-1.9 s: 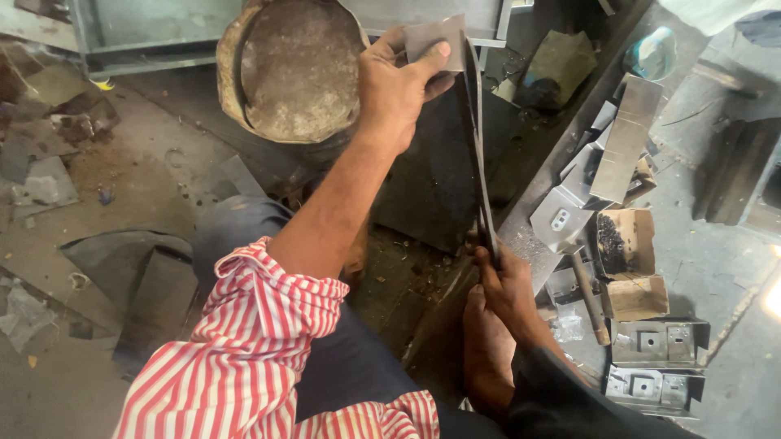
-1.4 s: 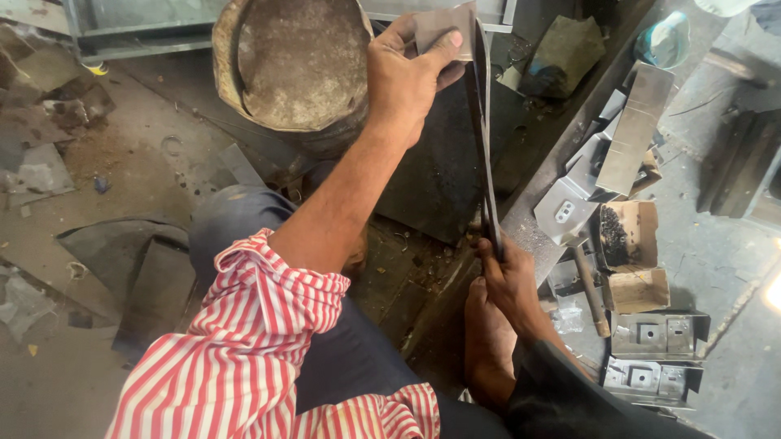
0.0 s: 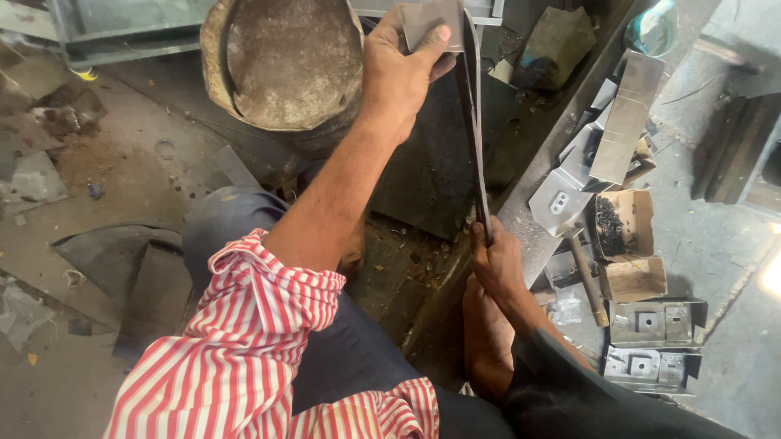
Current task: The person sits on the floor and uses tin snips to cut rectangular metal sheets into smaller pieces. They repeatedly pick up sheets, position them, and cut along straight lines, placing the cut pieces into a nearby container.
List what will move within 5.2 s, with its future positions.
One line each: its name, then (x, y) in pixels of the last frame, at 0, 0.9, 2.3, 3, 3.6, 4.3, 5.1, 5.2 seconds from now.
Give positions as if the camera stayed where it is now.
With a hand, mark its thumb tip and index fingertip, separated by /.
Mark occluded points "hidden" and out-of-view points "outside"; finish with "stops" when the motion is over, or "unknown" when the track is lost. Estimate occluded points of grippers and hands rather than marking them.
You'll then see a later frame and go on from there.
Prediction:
long tin snips: (475, 132) (463, 146) (460, 139) (478, 146) (478, 142) (478, 143) (479, 133) (479, 133)
small cut metal piece: (433, 24) (446, 20) (449, 28) (441, 23) (440, 29) (440, 32) (446, 43) (446, 43)
left hand: (444, 31)/(441, 15) (433, 28)/outside (434, 21)/(429, 8) (432, 16)/(428, 6) (448, 27)/(448, 25) (450, 33)/(448, 12) (452, 32)/(452, 24) (452, 32)/(452, 23)
right hand: (475, 223)/(476, 230) (473, 241)/(464, 229) (467, 230)/(467, 231) (479, 233)/(474, 226) (480, 237)/(472, 225) (478, 239)/(475, 221) (477, 228)/(476, 236) (476, 227)/(475, 237)

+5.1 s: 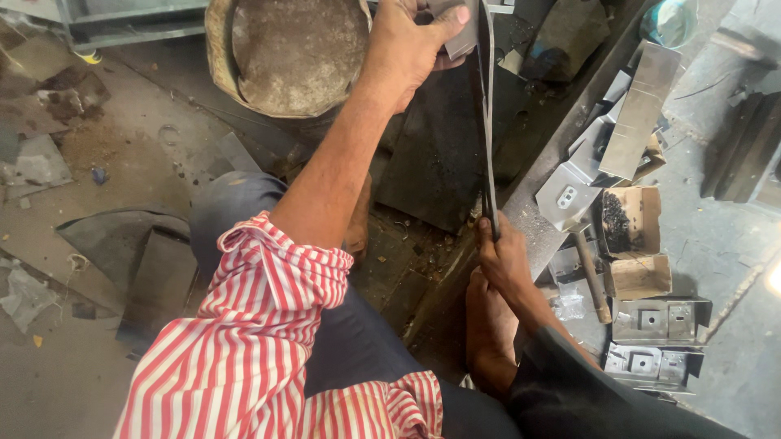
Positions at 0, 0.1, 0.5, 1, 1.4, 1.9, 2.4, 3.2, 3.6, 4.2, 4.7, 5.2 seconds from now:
long tin snips: (487, 122) (487, 122) (484, 128) (478, 131) (474, 130) (474, 126) (479, 123) (475, 124) (526, 122) (580, 246) (583, 230) (580, 253)
small cut metal piece: (456, 27) (456, 27) (451, 8) (487, 6) (487, 14) (486, 17) (490, 19) (477, 5) outside (569, 189) (569, 214) (524, 148)
bent metal bracket with holes: (565, 198) (565, 198) (565, 198) (565, 198) (565, 198) (565, 198) (565, 198) (565, 198) (565, 198) (565, 198) (565, 198) (515, 130)
left hand: (463, 15)/(463, 6) (463, 15)/(463, 6) (462, 27)/outside (452, 9)/outside (453, 11)/outside (454, 13)/outside (450, 6)/outside (442, 8)/outside outside (530, 176)/(532, 167) (536, 205)/(537, 185) (486, 144)/(478, 132)
right hand: (482, 219)/(481, 228) (482, 218)/(480, 229) (484, 228)/(477, 220) (482, 230)/(474, 221) (480, 229)/(472, 222) (480, 228)/(472, 222) (477, 220)/(475, 218) (473, 219)/(473, 206) (498, 225)/(506, 199) (550, 290)/(570, 265) (556, 251)/(562, 243) (545, 241)/(567, 219)

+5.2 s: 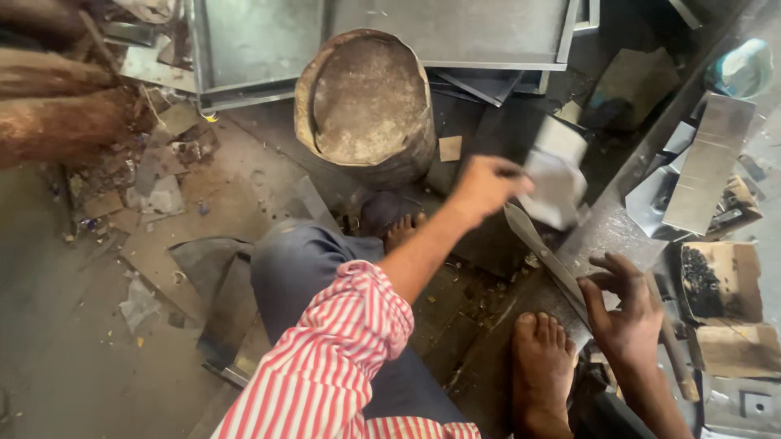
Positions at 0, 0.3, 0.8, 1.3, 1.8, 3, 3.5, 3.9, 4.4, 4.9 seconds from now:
long tin snips: (555, 268) (555, 268) (555, 268) (555, 268) (555, 268) outside outside (662, 213) (539, 203) (493, 180)
small cut metal piece: (552, 185) (384, 93) (383, 80) (376, 91) (378, 86) (377, 69) stops
bent metal bracket with holes: (555, 168) (377, 88) (379, 78) (382, 83) (375, 77) stops
long rectangular metal strip: (709, 165) (709, 165) (709, 165) (709, 165) (709, 165) (711, 166) (649, 161) (530, 102) (453, 16) (470, 32)
left hand: (524, 182)/(518, 170) (379, 111)/(366, 107) (373, 95)/(366, 96) (371, 104)/(358, 109) (374, 95)/(360, 94) (673, 211)/(656, 191) (680, 204)/(673, 176) (586, 141)/(591, 130) (490, 79)/(486, 59) (484, 70)/(482, 44)
right hand: (585, 280)/(607, 258) (600, 300)/(615, 282) (609, 323)/(617, 308) (645, 331)/(652, 322) (647, 335)/(653, 324) (666, 416)/(677, 401) (714, 325)/(705, 310) (562, 266)/(557, 268) (541, 278)/(545, 254) (523, 268)/(524, 240)

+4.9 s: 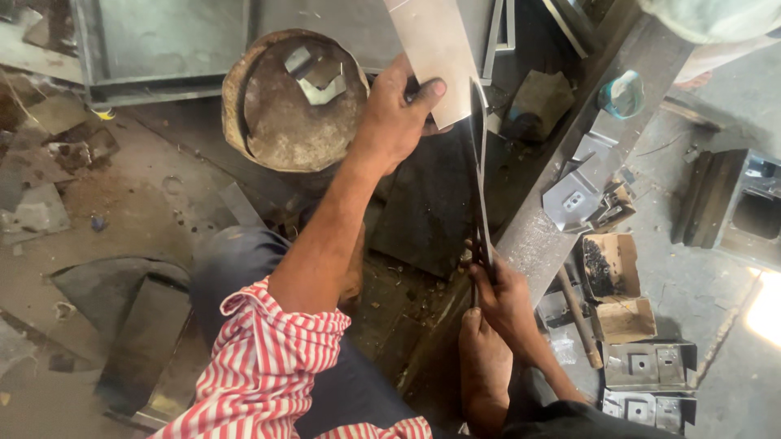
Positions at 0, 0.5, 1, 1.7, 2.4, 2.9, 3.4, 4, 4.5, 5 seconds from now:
long rectangular metal strip: (433, 46) (441, 63) (441, 67) (440, 75) (445, 80) (442, 82) (443, 85) (453, 83) (475, 48) (482, 74)
left hand: (442, 83)/(438, 58) (442, 83)/(441, 50) (443, 88)/(442, 49) (439, 87)/(436, 48) (451, 107)/(450, 70) (448, 109)/(448, 81) (456, 130)/(457, 98) (473, 142)/(467, 97) (415, 64)/(412, 61) (423, 79)/(425, 80)
right hand: (474, 268)/(473, 242) (471, 266)/(470, 240) (471, 270)/(469, 244) (467, 261)/(465, 266) (473, 263)/(469, 268) (468, 257)/(465, 262) (474, 259)/(471, 261) (467, 253)/(468, 255) (466, 260)/(469, 260) (470, 268)/(469, 249)

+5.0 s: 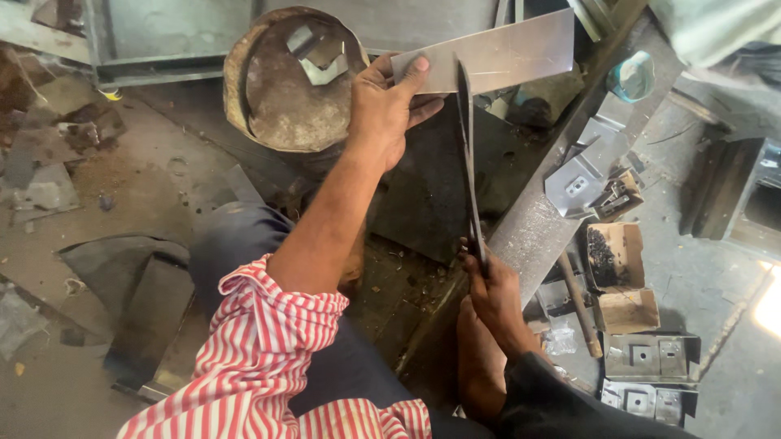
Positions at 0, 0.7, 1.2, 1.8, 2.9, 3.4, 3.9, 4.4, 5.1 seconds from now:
long tin snips: (470, 171) (468, 170) (469, 170) (465, 161) (469, 157) (484, 164) (490, 166) (470, 169) (471, 168)
long rectangular metal strip: (483, 57) (487, 64) (486, 63) (480, 59) (489, 75) (506, 94) hidden hidden hidden
small cut metal piece: hidden hidden hidden hidden hidden hidden (443, 76) (433, 63) (435, 68)
left hand: (423, 63)/(426, 64) (429, 66)/(432, 65) (428, 69)/(430, 65) (427, 68)/(427, 60) (439, 82)/(439, 80) (458, 95)/(458, 94) (450, 79)/(450, 71) (440, 64)/(440, 54) (443, 69)/(444, 60)
right hand: (469, 258)/(468, 238) (466, 257)/(463, 243) (470, 256)/(465, 254) (464, 244)/(463, 250) (467, 242)/(468, 245) (473, 244)/(470, 250) (475, 251)/(472, 241) (470, 259)/(465, 250) (468, 254)/(467, 250)

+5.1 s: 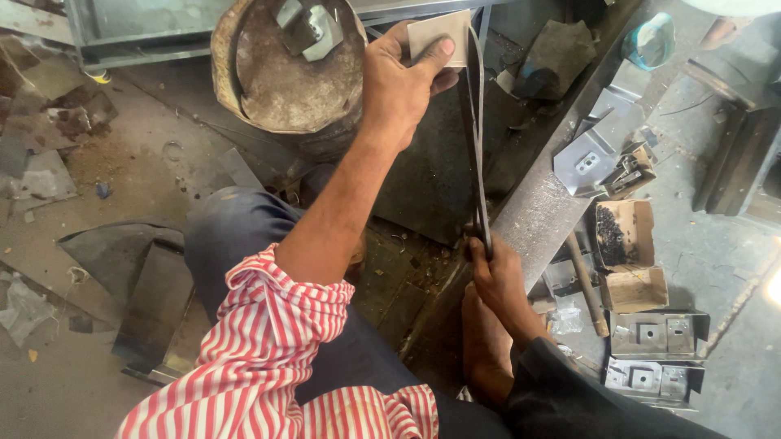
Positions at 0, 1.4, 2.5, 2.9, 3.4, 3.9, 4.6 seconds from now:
long tin snips: (476, 149) (467, 154) (457, 150) (455, 152) (454, 147) (455, 145) (484, 155)
left hand: (448, 41)/(449, 32) (438, 40)/(430, 7) (437, 36)/(436, 2) (434, 36)/(431, 2) (433, 35)/(433, 11) (429, 36)/(429, 17) (443, 42)/(428, 31)

